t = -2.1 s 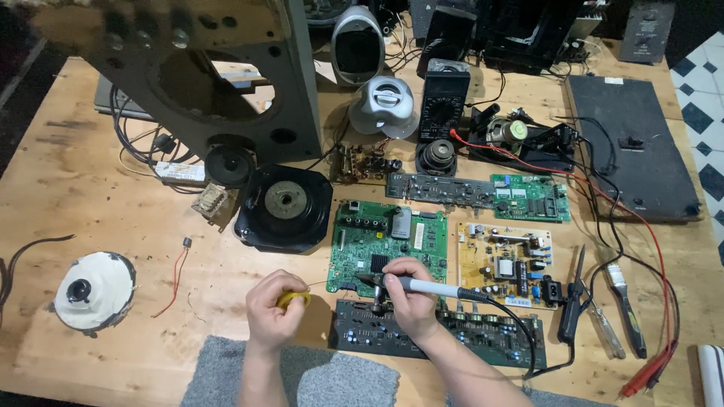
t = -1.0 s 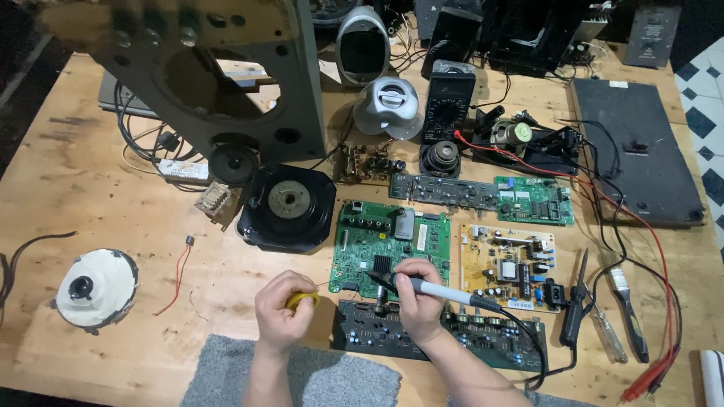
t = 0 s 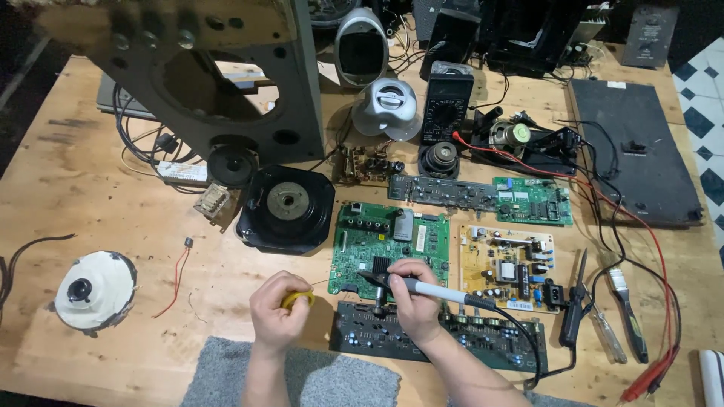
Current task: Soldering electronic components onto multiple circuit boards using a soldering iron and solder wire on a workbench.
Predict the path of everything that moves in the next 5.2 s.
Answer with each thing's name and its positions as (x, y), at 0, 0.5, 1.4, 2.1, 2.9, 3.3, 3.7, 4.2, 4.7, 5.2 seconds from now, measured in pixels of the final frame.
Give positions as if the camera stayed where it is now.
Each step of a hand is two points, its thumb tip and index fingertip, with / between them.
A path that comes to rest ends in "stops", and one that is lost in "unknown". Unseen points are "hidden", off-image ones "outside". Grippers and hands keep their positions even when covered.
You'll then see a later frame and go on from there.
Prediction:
white and grey soldering iron: (429, 288) (431, 291) (433, 291) (435, 292) (435, 292) (436, 293) (437, 292) (437, 292) (437, 281) (417, 333)
left hand: (301, 294)/(309, 295) (300, 296)/(309, 295) (309, 296)/(318, 297) (312, 297)/(320, 297) (313, 299)/(321, 300) (310, 299)/(318, 300) (314, 301)/(322, 302) (311, 302)/(319, 303) stops
right hand: (394, 276)/(395, 274) (396, 276)/(396, 275) (399, 275)/(400, 275) (403, 275)/(403, 275) (402, 275)/(404, 276) (404, 276)/(404, 277) (405, 277)/(405, 278) (404, 277)/(405, 278) (404, 269)/(405, 269) (383, 313)/(381, 308)

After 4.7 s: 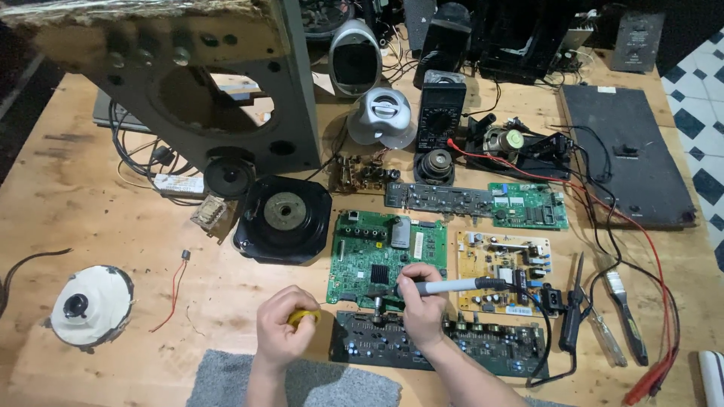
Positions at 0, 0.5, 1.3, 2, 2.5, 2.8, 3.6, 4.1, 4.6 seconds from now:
white and grey soldering iron: (436, 287) (417, 340) (403, 376) (404, 369) (451, 336) (457, 318) (449, 315) (449, 317) (450, 324)
yellow solder wire spool: (302, 317) (305, 317) (309, 320) (311, 319) (306, 317) (320, 314) stops
left hand: (307, 315)/(316, 317) (308, 316)/(316, 315) (312, 319)/(319, 320) (313, 320)/(321, 322) (312, 313)/(320, 314) (322, 311)/(331, 310) stops
right hand: (403, 276)/(403, 276) (382, 321)/(380, 316) (370, 342)/(376, 343) (370, 336)/(374, 337) (405, 313)/(412, 304) (415, 303)/(420, 297) (407, 305)/(411, 295) stops

